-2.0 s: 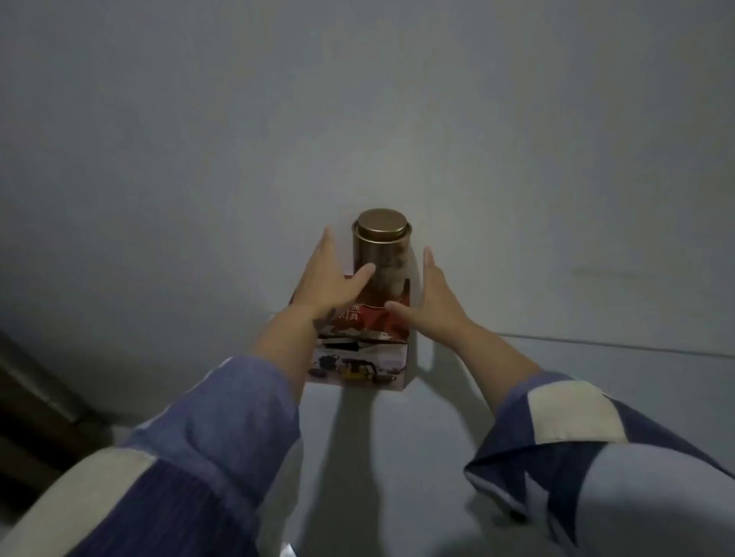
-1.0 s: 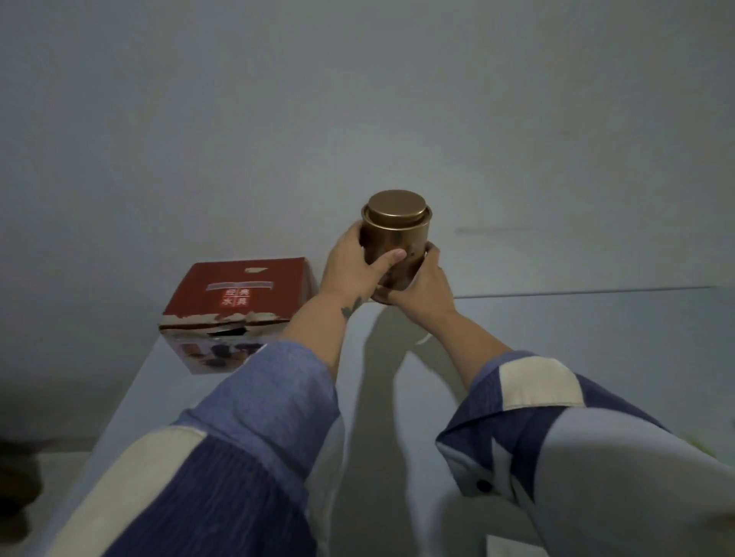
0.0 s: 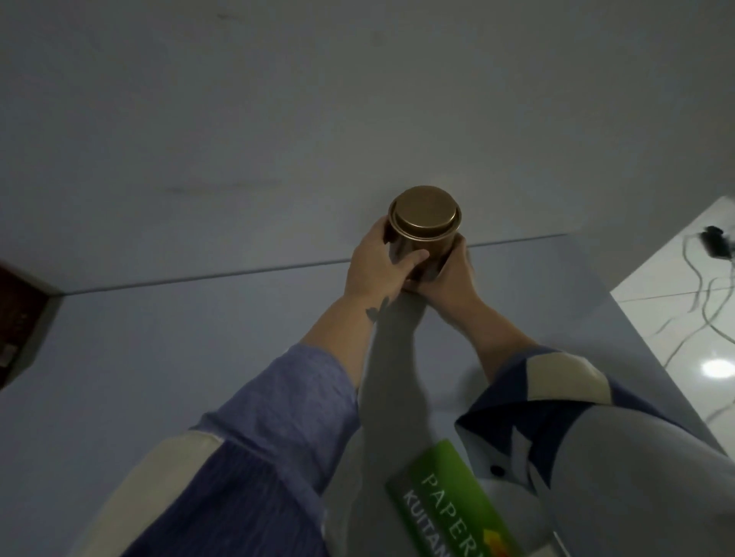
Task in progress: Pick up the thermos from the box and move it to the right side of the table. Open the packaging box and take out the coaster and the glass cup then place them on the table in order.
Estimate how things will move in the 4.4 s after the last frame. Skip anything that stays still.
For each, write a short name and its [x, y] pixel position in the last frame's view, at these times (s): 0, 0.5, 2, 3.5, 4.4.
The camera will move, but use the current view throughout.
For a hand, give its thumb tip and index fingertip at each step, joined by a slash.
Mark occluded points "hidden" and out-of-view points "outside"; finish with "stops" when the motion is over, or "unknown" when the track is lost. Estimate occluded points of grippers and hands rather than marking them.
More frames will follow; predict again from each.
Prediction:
red cardboard packaging box: [18, 322] [18, 322] outside outside outside
left hand: [427, 251]/[397, 216] [424, 259]/[381, 215] outside outside outside
right hand: [396, 281]/[441, 233] [398, 290]/[450, 238] outside outside outside

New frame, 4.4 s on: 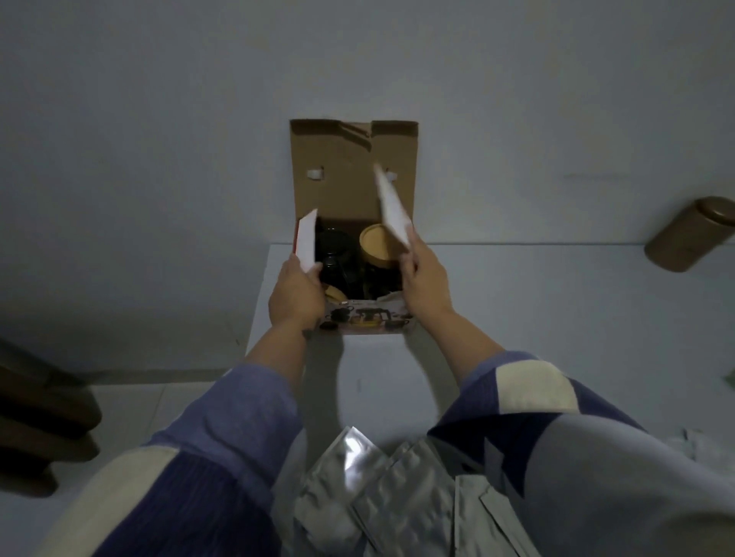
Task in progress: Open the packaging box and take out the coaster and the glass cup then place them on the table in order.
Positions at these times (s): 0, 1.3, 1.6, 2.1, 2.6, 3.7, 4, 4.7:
red cardboard packaging box: [357, 276] [354, 280] [355, 278] [335, 273] [335, 273] [335, 273] [335, 273] [355, 273]
round wooden coaster: [380, 243] [372, 240] [379, 224] [534, 237] [597, 264] [593, 254] stops
round wooden coaster: [335, 295] [335, 295] [335, 295] [335, 295] [335, 295] [335, 295] [335, 295] [316, 289]
left hand: [313, 260]/[301, 261] [355, 290]/[281, 253] [356, 291]/[282, 255] [478, 276]/[464, 234] [573, 325]/[533, 291] [525, 291]/[508, 265] [397, 255]/[384, 226] [300, 286]/[300, 260]
right hand: [401, 248]/[410, 225] [361, 258]/[378, 231] [365, 243]/[386, 216] [519, 249]/[535, 233] [586, 277]/[601, 262] [554, 263]/[549, 253] [472, 252]/[462, 241] [328, 270]/[328, 274]

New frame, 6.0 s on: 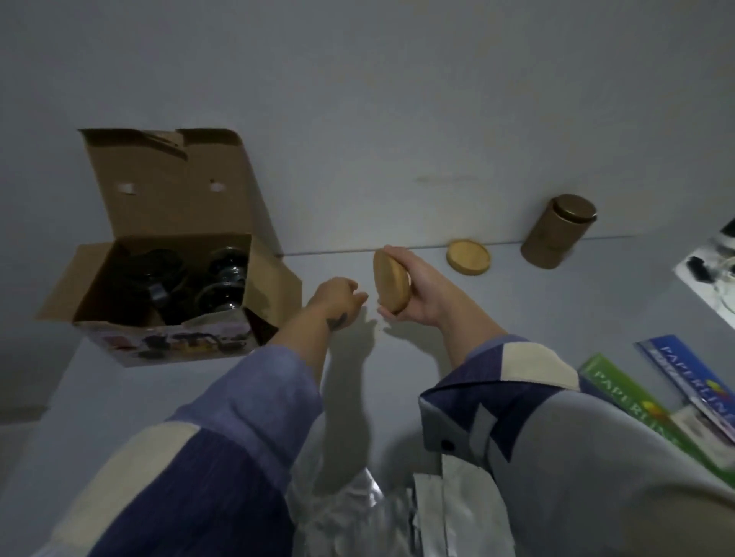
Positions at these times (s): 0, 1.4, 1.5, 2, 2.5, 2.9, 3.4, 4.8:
round wooden coaster: [390, 280] [403, 260] stops
glass cup with black handle: [220, 299] [220, 299] [219, 298] [210, 297] [204, 281] [295, 267] [418, 316] [427, 319]
left hand: [368, 290]/[353, 283] [263, 273]/[276, 251] [222, 275]/[231, 252] [181, 322]/[125, 279] [181, 322]/[125, 280] [208, 309]/[183, 256] [382, 363]/[354, 326] [180, 309]/[144, 269]
right hand: [383, 248]/[380, 270] [330, 261]/[348, 240] [295, 262]/[308, 240] [187, 313]/[232, 281] [187, 299]/[222, 276] [261, 268]/[313, 252] [401, 319]/[434, 297] [201, 297]/[229, 281]

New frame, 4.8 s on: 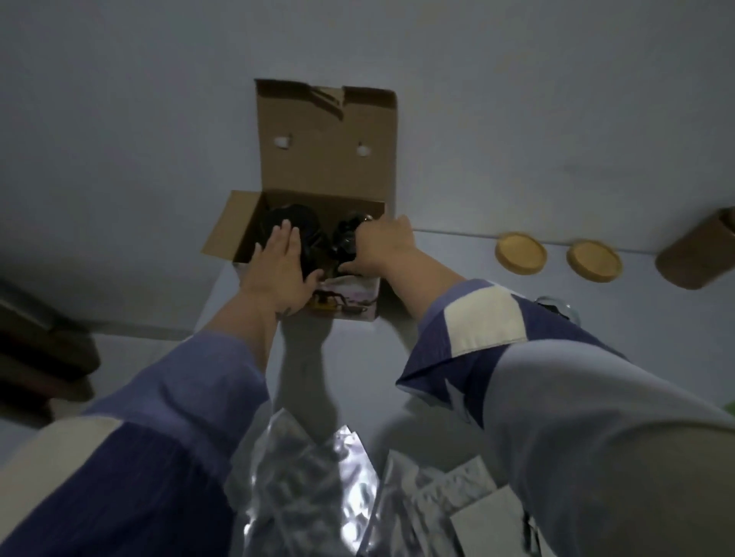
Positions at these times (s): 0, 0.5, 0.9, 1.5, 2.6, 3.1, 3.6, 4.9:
glass cup with black handle: hidden [350, 256] [350, 251] [353, 257] [483, 290] [548, 378] [551, 379] hidden
left hand: [320, 266]/[291, 222] [320, 265]/[291, 221] [320, 265]/[292, 222] [323, 272]/[293, 223] [397, 270]/[386, 228] [493, 404]/[463, 352] [480, 393]/[458, 339] [311, 252]/[289, 213]
right hand: [340, 258]/[364, 246] [358, 261]/[371, 259] [359, 264]/[375, 261] [332, 268]/[367, 232] [463, 292]/[511, 277] [539, 387]/[584, 370] [551, 369]/[594, 346] [330, 253]/[360, 213]

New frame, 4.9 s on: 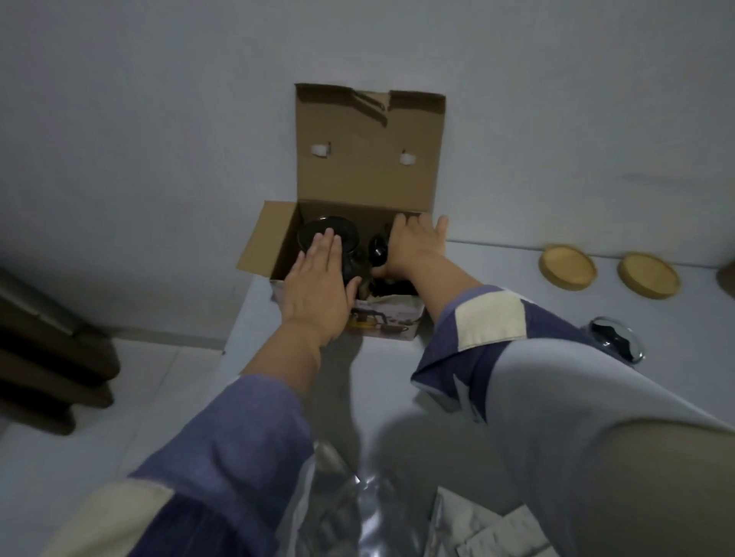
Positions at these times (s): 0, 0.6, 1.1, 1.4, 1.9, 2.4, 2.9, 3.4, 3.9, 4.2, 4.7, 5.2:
glass cup with black handle: [385, 247] [387, 252] [385, 244] [406, 227] [570, 266] [716, 350] [704, 355] [695, 355] stops
glass cup with black handle: hidden hidden hidden hidden [399, 270] [399, 270] [399, 270] [399, 270] [399, 270] [399, 270] [386, 266] [416, 225]
left hand: [355, 270]/[331, 228] [355, 269]/[331, 227] [355, 270]/[332, 228] [355, 272]/[333, 230] [486, 302]/[471, 262] [550, 417]/[538, 363] [556, 410]/[532, 362] [526, 361]/[517, 328] [360, 269]/[343, 233] [352, 272]/[331, 233] stops
right hand: [370, 270]/[401, 226] [376, 283]/[377, 226] [378, 267]/[399, 219] [386, 246]/[425, 202] [546, 283]/[591, 248] [688, 360]/[724, 335] [671, 367]/[709, 346] [679, 331]/[697, 294] [450, 262]/[437, 228] [395, 275]/[397, 249] [389, 267]/[397, 231] [402, 251]/[428, 191]

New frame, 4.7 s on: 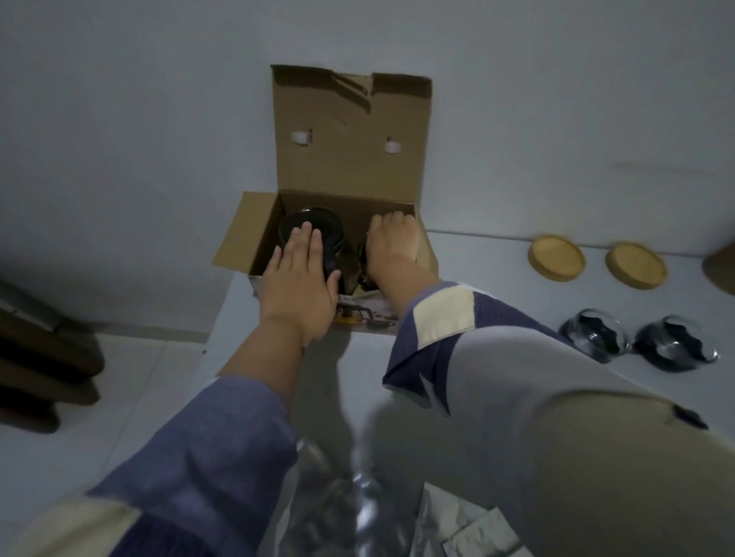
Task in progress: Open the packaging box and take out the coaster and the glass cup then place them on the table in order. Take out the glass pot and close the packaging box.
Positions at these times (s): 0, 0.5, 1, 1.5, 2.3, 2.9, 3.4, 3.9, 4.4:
glass cup with black handle: [370, 258] [398, 215] [581, 286] outside [730, 432] [713, 423] stops
glass pot with black lid: [314, 235] [314, 235] [314, 235] [314, 235] [314, 235] [314, 235] [311, 240] [396, 181] [479, 238]
left hand: [334, 265]/[311, 224] [337, 267]/[314, 225] [469, 307]/[449, 266] [564, 441]/[527, 379] [521, 420]/[518, 370] [312, 254]/[296, 209] [318, 276]/[264, 218] [318, 272]/[267, 222] [316, 269]/[264, 219]
right hand: [373, 259]/[381, 221] [385, 243]/[411, 180] [543, 295]/[599, 259] [700, 406]/outside [720, 416]/outside [411, 274]/[419, 245] [316, 270]/[330, 275] [434, 180]/[432, 187] [510, 240]/[515, 244]

